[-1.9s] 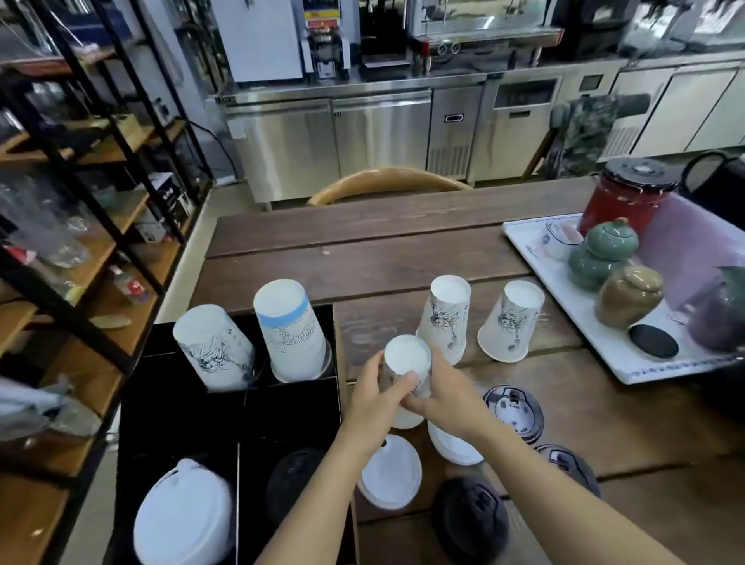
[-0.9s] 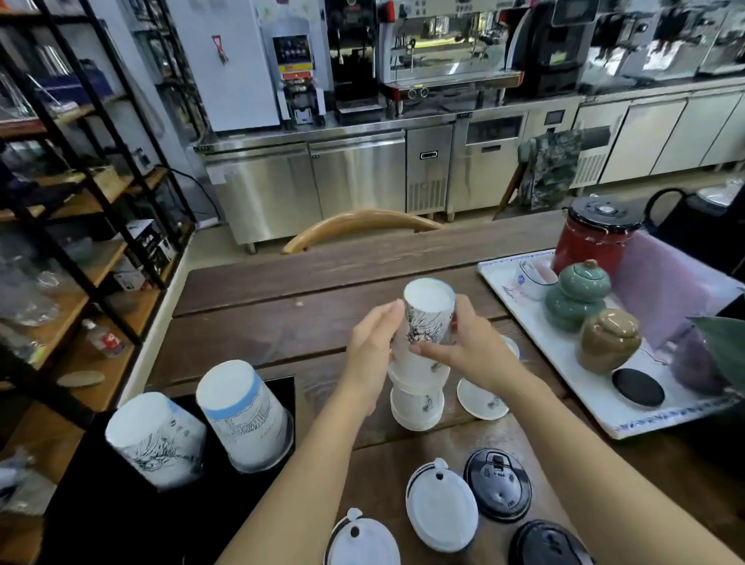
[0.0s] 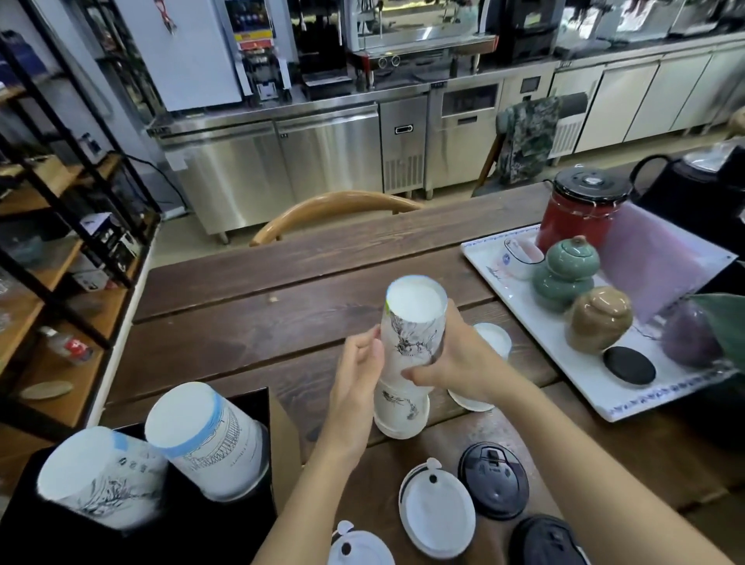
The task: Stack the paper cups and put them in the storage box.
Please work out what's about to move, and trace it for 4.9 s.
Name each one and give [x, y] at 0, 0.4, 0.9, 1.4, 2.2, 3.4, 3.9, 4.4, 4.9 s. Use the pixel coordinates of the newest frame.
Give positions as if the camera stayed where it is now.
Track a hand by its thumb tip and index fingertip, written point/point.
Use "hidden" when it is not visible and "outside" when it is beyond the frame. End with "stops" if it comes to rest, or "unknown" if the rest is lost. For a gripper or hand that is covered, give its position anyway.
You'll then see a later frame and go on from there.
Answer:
white printed paper cup: [412, 330] [419, 344] [405, 380] [436, 307] [483, 342] [413, 277] [178, 283] [156, 343] [186, 416]
short stack of printed paper cups: [402, 410] [402, 410] [403, 427] [420, 375] hidden hidden hidden hidden hidden
white printed paper cup: [484, 361] [484, 361] [484, 361] [484, 361] [476, 394] hidden hidden hidden hidden
left hand: [384, 335]/[394, 333] [396, 341]/[407, 339] [377, 361]/[392, 374] [388, 307]/[409, 301] [459, 333]/[470, 336] [364, 296]/[400, 295] [77, 326]/[174, 291] [93, 374]/[182, 360] [116, 387]/[207, 375]
right hand: [404, 375]/[417, 310] [407, 384]/[426, 324] [406, 440]/[413, 374] [417, 384]/[430, 307] [491, 393]/[487, 340] [429, 291]/[414, 302] [218, 315]/[196, 322] [211, 334]/[189, 358] [222, 355]/[193, 391]

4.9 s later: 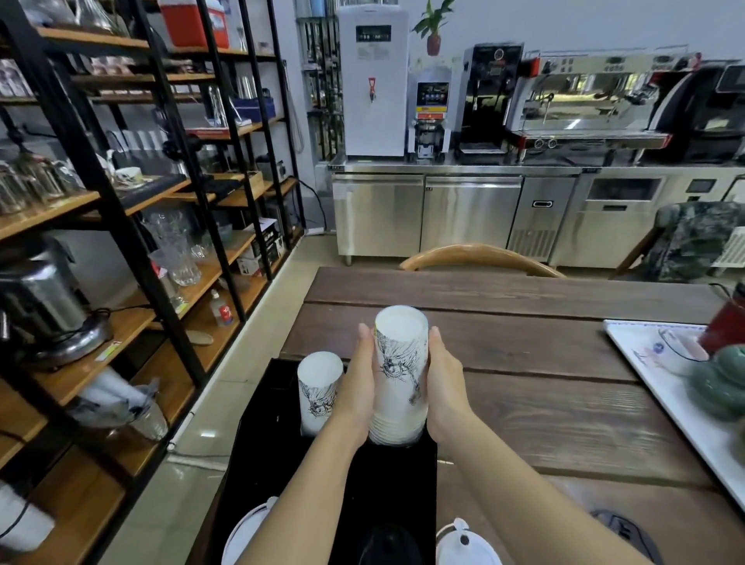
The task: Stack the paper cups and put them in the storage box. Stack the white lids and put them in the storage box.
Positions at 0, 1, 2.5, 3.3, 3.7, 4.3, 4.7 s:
white plastic lid: hidden hidden [562, 548] [549, 542] stops
left hand: [367, 326]/[414, 342] [518, 520]/[472, 447] [541, 534]/[531, 514] [526, 516]/[523, 513] [543, 515]/[512, 507] [554, 515]/[531, 504] [525, 500]/[558, 506]
right hand: [428, 332]/[398, 350] [471, 463]/[471, 462] [595, 547]/[595, 524] [569, 532]/[563, 508] [563, 526]/[559, 516] [568, 514]/[561, 502] [570, 507]/[564, 501]

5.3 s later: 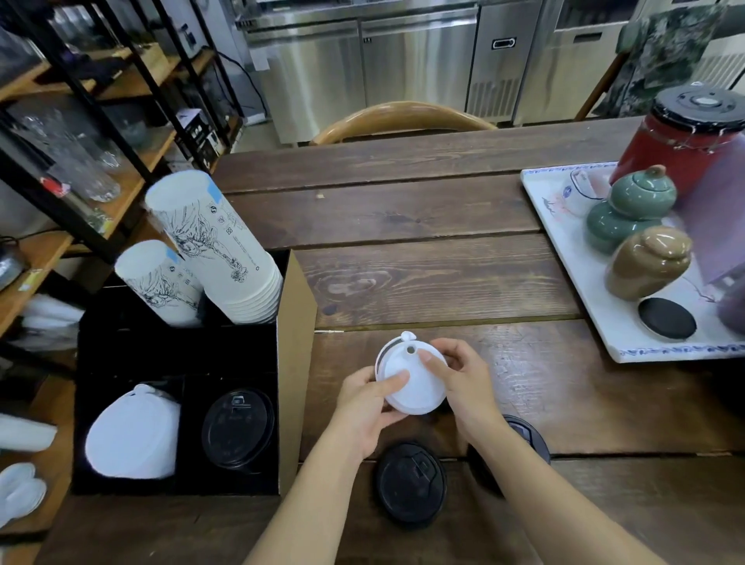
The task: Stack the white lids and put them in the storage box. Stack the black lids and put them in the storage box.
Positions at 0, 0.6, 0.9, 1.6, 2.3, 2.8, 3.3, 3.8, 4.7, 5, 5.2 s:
white plastic lid: [412, 375] [282, 341] [175, 373] [159, 410] [144, 418] stops
black plastic lid: [409, 483] [409, 483] [409, 483] [409, 483] [409, 483] [409, 483] [407, 478] [458, 457] [514, 449] [513, 452] [506, 446]
black plastic lid: [512, 452] [512, 452] [512, 452] [512, 452] [512, 452] [512, 452] [512, 452] [512, 452] [512, 452] [512, 452] [498, 479]
left hand: [410, 374]/[405, 367] [228, 355]/[223, 340] [85, 392]/[84, 386] [77, 438]/[82, 426] [105, 405]/[110, 373] [361, 475]/[358, 414] [399, 481]/[386, 438] [442, 448]/[432, 425] [497, 447]/[488, 427] [512, 448]/[504, 442] [512, 445]/[493, 434]
right hand: [422, 353]/[426, 345] [280, 345]/[284, 339] [150, 380]/[169, 376] [128, 410]/[148, 410] [162, 383]/[175, 370] [387, 445]/[425, 408] [402, 488]/[435, 447] [465, 450]/[490, 425] [522, 436]/[531, 428] [521, 439]/[524, 461] [511, 435]/[532, 435]

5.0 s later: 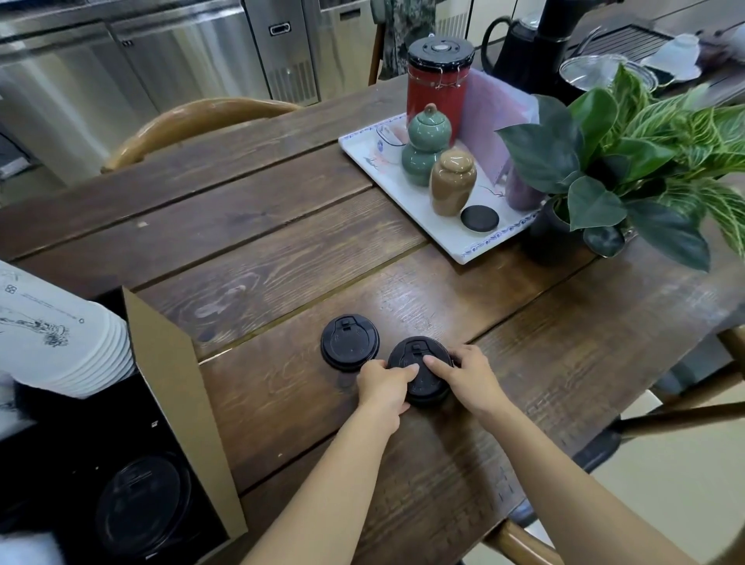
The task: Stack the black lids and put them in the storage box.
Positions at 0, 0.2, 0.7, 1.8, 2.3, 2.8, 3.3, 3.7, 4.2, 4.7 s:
black plastic lid: [419, 367] [412, 365] [351, 326] [343, 335] [266, 339] [86, 475] [77, 535] [93, 540] [90, 546] outside
left hand: [417, 365]/[410, 364] [416, 362]/[400, 363] [347, 326]/[334, 327] [343, 335]/[326, 331] [254, 333]/[253, 329] [77, 447]/[76, 435] [58, 509]/[63, 500] [79, 515]/[86, 509] [61, 513]/[63, 493] unknown
right hand: [421, 354]/[431, 371] [413, 355]/[428, 347] [359, 315]/[367, 307] [345, 328]/[359, 317] [281, 320]/[296, 312] [124, 422]/[161, 391] [101, 481]/[142, 448] [120, 487]/[134, 434] [107, 474]/[142, 407] unknown

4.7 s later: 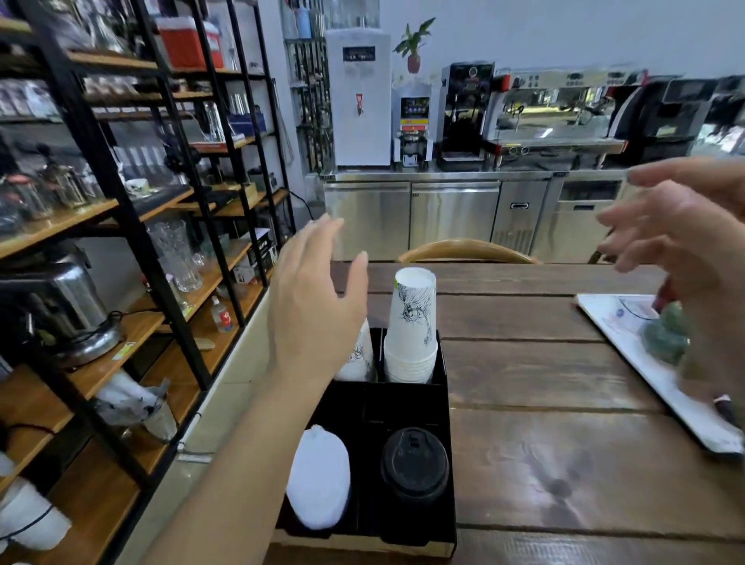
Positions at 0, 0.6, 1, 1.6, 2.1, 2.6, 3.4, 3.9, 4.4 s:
left hand: [358, 248]/[341, 212] [416, 285]/[369, 229] [431, 289]/[392, 270] [344, 315]/[313, 300] [354, 330]/[333, 325] [369, 401]/[360, 389] [397, 438]/[392, 426] [322, 451]/[308, 415] [323, 464]/[315, 444]
right hand: [653, 172]/[631, 171] [432, 324]/[472, 242] [410, 347]/[410, 293] [400, 355]/[400, 327] [363, 387]/[367, 328] [399, 387]/[398, 371] [423, 432]/[425, 420] [384, 470]/[359, 448] [356, 504]/[343, 475]

